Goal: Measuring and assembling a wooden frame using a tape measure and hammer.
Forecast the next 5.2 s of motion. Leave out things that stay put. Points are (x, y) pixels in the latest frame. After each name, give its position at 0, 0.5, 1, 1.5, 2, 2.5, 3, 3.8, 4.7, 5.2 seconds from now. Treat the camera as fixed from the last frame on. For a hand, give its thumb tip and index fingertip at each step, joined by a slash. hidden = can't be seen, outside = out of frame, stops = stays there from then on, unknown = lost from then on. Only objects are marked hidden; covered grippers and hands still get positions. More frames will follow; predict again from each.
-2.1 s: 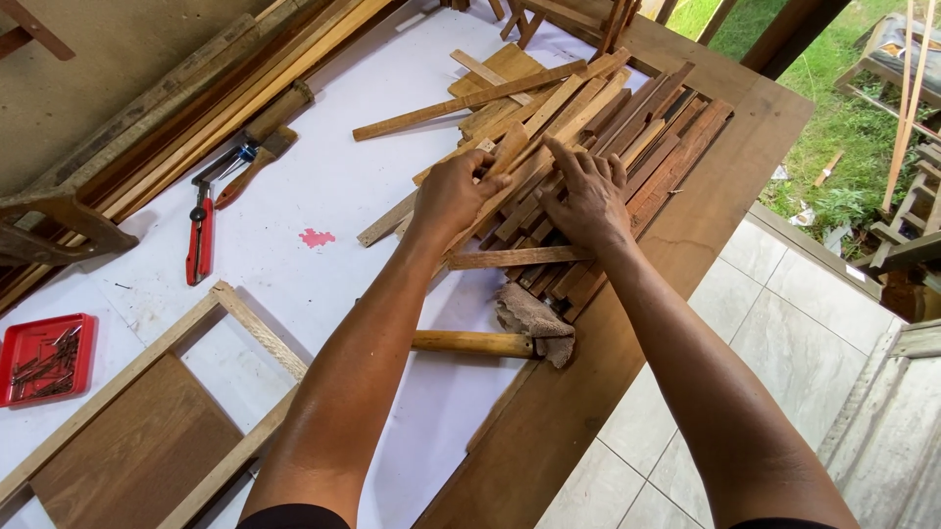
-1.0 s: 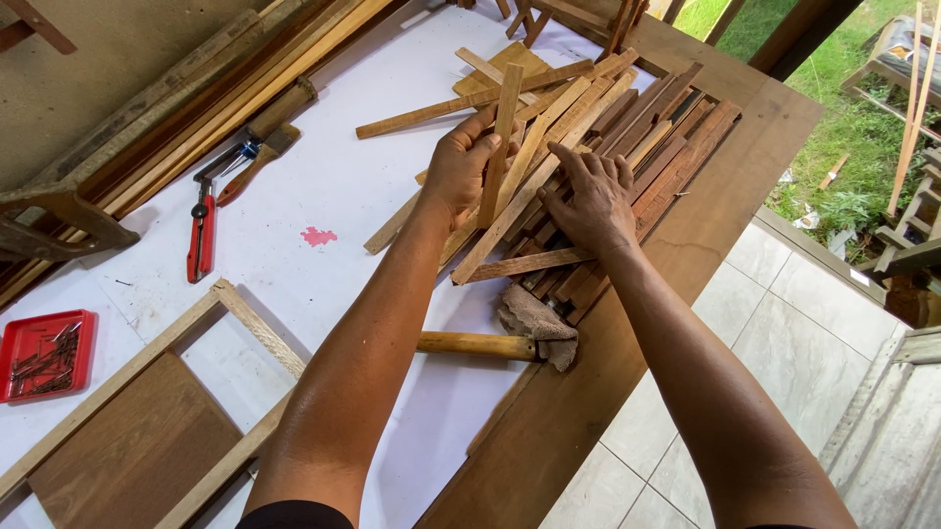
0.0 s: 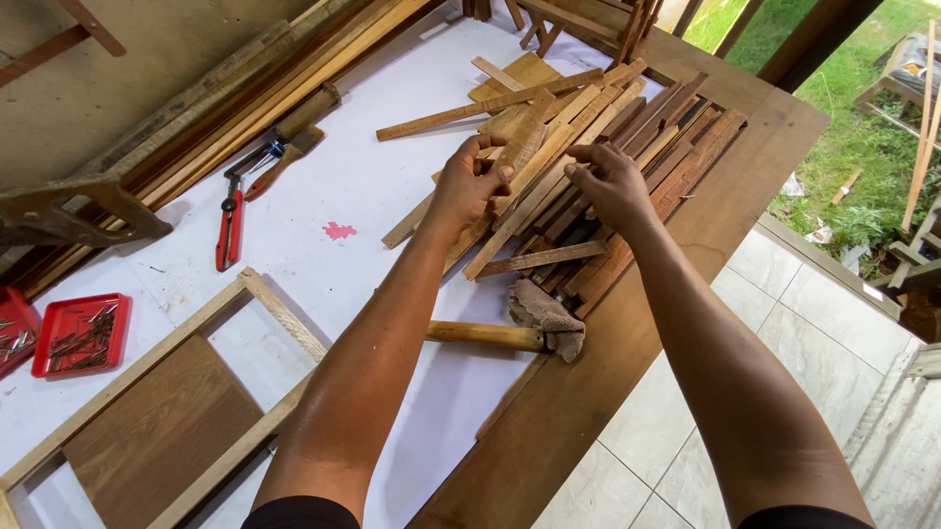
short tan wooden strip: (518, 147) (541, 156) (535, 165) (370, 261) (71, 460) outside outside outside outside outside
left hand: (512, 167)/(505, 141) (533, 179)/(530, 162) (522, 180)/(531, 171) (322, 329)/(331, 300) outside outside outside outside outside outside
right hand: (566, 166)/(567, 154) (550, 166)/(539, 167) (550, 170)/(553, 170) (373, 264)/(371, 263) (14, 520)/(12, 473) outside outside outside outside outside

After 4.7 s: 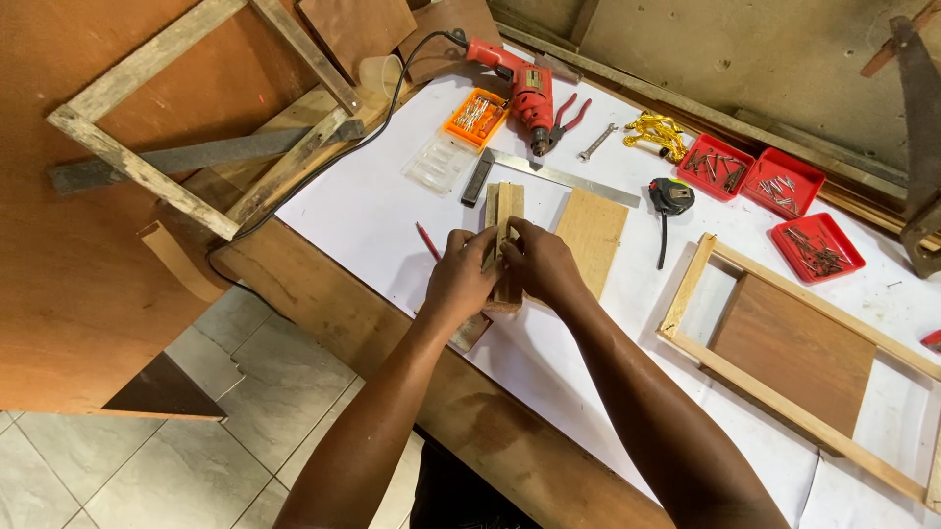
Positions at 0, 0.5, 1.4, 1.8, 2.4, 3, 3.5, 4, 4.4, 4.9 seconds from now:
short tan wooden strip: (503, 231) (502, 222) (410, 235) (400, 221) (402, 243) stops
left hand: (502, 264)/(492, 226) (493, 269)/(486, 241) (407, 270)/(394, 245) (420, 243)/(419, 235) (501, 240)/(503, 205) (894, 404)/(940, 375) outside outside outside outside
right hand: (504, 243)/(513, 220) (479, 246)/(488, 222) (403, 249)/(396, 226) (430, 249)/(432, 228) (510, 235)/(512, 202) (917, 409)/outside outside outside outside outside

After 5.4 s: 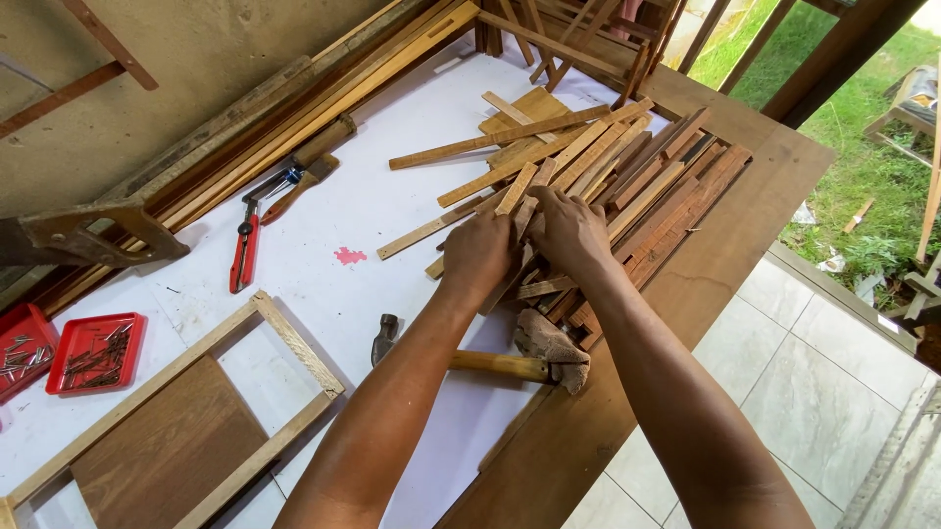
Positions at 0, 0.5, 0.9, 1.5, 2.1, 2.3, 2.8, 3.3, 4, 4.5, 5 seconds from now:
short pale pinkish wooden strip: (531, 198) (531, 198) (531, 198) (512, 210) (426, 290) (319, 387) outside outside outside outside outside
short yellowish wooden strip: (512, 195) (528, 183) (510, 203) (509, 181) (546, 192) (546, 192) (546, 192) hidden hidden hidden hidden
left hand: (499, 242)/(499, 236) (503, 231)/(507, 222) (487, 235)/(477, 215) (491, 228)/(485, 223) (451, 288)/(466, 285) (386, 340)/(374, 292) outside outside outside outside outside
right hand: (528, 233)/(532, 191) (524, 219)/(532, 178) (520, 227)/(527, 203) (508, 226)/(521, 203) (447, 262)/(455, 249) (382, 309)/(383, 294) outside/(96, 514) outside outside outside outside

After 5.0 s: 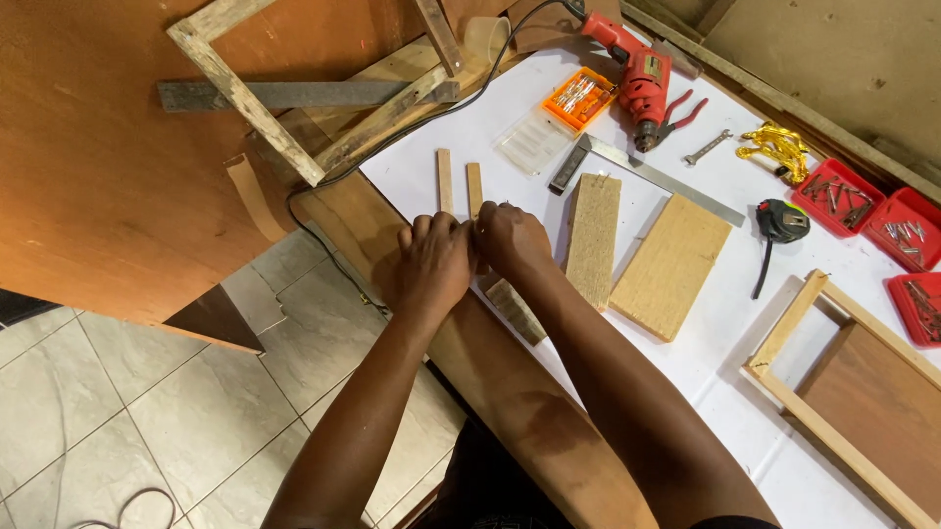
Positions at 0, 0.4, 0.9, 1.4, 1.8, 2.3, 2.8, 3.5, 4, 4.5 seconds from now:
short tan wooden strip: (475, 206) (478, 197) (575, 218) (592, 241) (589, 239) (598, 239) (607, 248) (644, 288) stops
folded piece of sandpaper: (516, 312) (516, 312) (516, 312) (516, 312) (516, 312) (516, 312) (516, 312) (516, 303) (527, 295) (575, 281)
left hand: (476, 252)/(469, 239) (478, 248)/(477, 212) (564, 257)/(567, 218) (577, 272)/(562, 229) (576, 277)/(565, 233) (581, 286)/(564, 232) (579, 291)/(562, 234) (521, 311)/(510, 253) (532, 278)/(533, 252) (555, 294)/(561, 279)
right hand: (481, 234)/(487, 239) (474, 222)/(478, 210) (572, 243)/(578, 215) (589, 256)/(597, 229) (583, 253)/(588, 223) (587, 251)/(590, 224) (585, 253)/(588, 227) (533, 311)/(539, 277) (539, 298)/(550, 271) (620, 305)/(592, 274)

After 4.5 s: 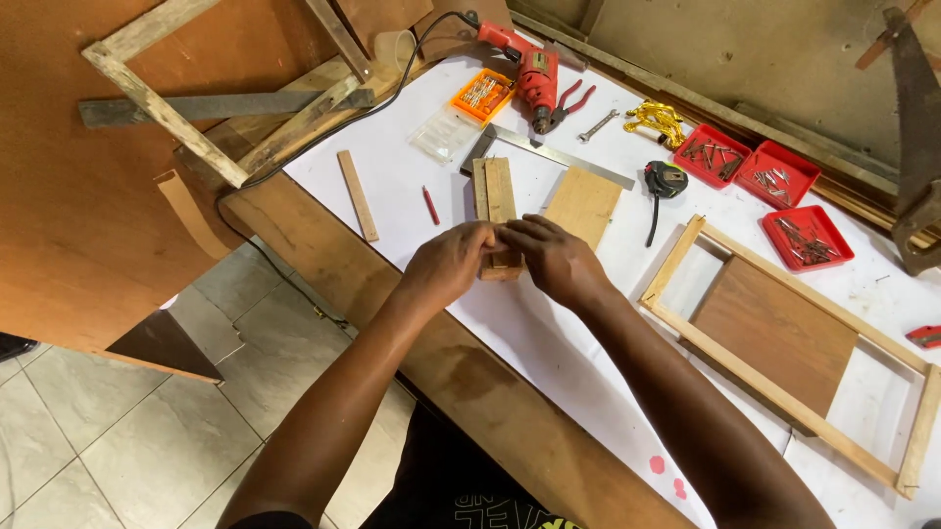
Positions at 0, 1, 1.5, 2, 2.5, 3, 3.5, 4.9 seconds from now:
folded piece of sandpaper: (500, 242) (496, 180) (492, 206) (499, 245) (494, 188) (493, 171) (498, 221) (495, 171)
left hand: (479, 251)/(482, 238) (508, 207)/(486, 160) (515, 254)/(484, 186) (512, 282)/(486, 220) (504, 232)/(481, 167) (503, 204)/(479, 154) (512, 261)/(486, 200) (517, 210)/(488, 156)
right hand: (532, 249)/(503, 225) (502, 190)/(489, 169) (504, 224)/(486, 194) (524, 250)/(492, 227) (501, 207)/(487, 177) (498, 182)/(489, 158) (505, 233)/(494, 204) (502, 185)/(488, 162)

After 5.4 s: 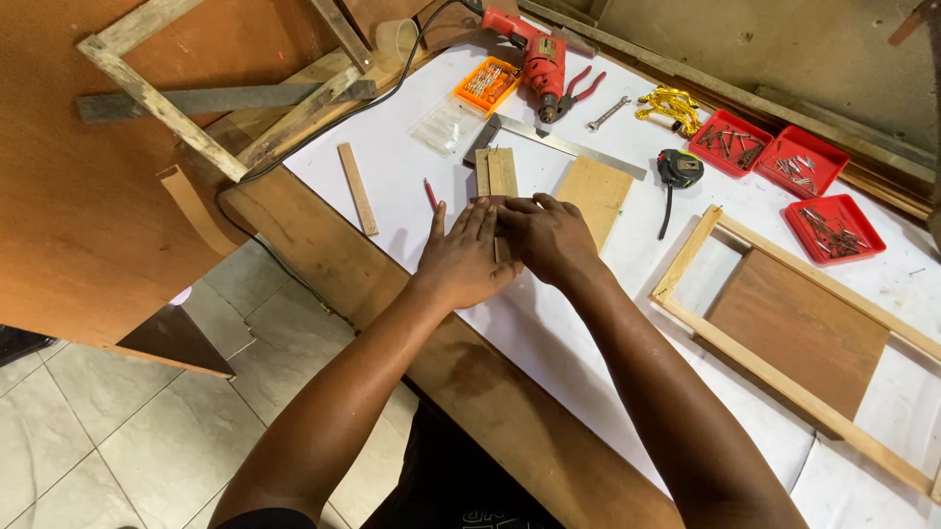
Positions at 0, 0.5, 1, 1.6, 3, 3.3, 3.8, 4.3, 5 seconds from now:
folded piece of sandpaper: (498, 220) (503, 245) (499, 194) (495, 169) (495, 167) (492, 156) (495, 195) (501, 228) (492, 162)
left hand: (520, 263)/(487, 204) (510, 290)/(488, 232) (526, 242)/(491, 176) (508, 198)/(481, 152) (504, 200)/(483, 154) (501, 187)/(479, 146) (518, 239)/(482, 179) (505, 271)/(485, 215) (504, 193)/(480, 149)
right hand: (508, 236)/(494, 208) (529, 265)/(498, 240) (508, 208)/(499, 188) (505, 180)/(491, 156) (505, 185)/(495, 163) (504, 169)/(491, 151) (506, 207)/(493, 183) (522, 250)/(494, 218) (502, 177)/(491, 155)

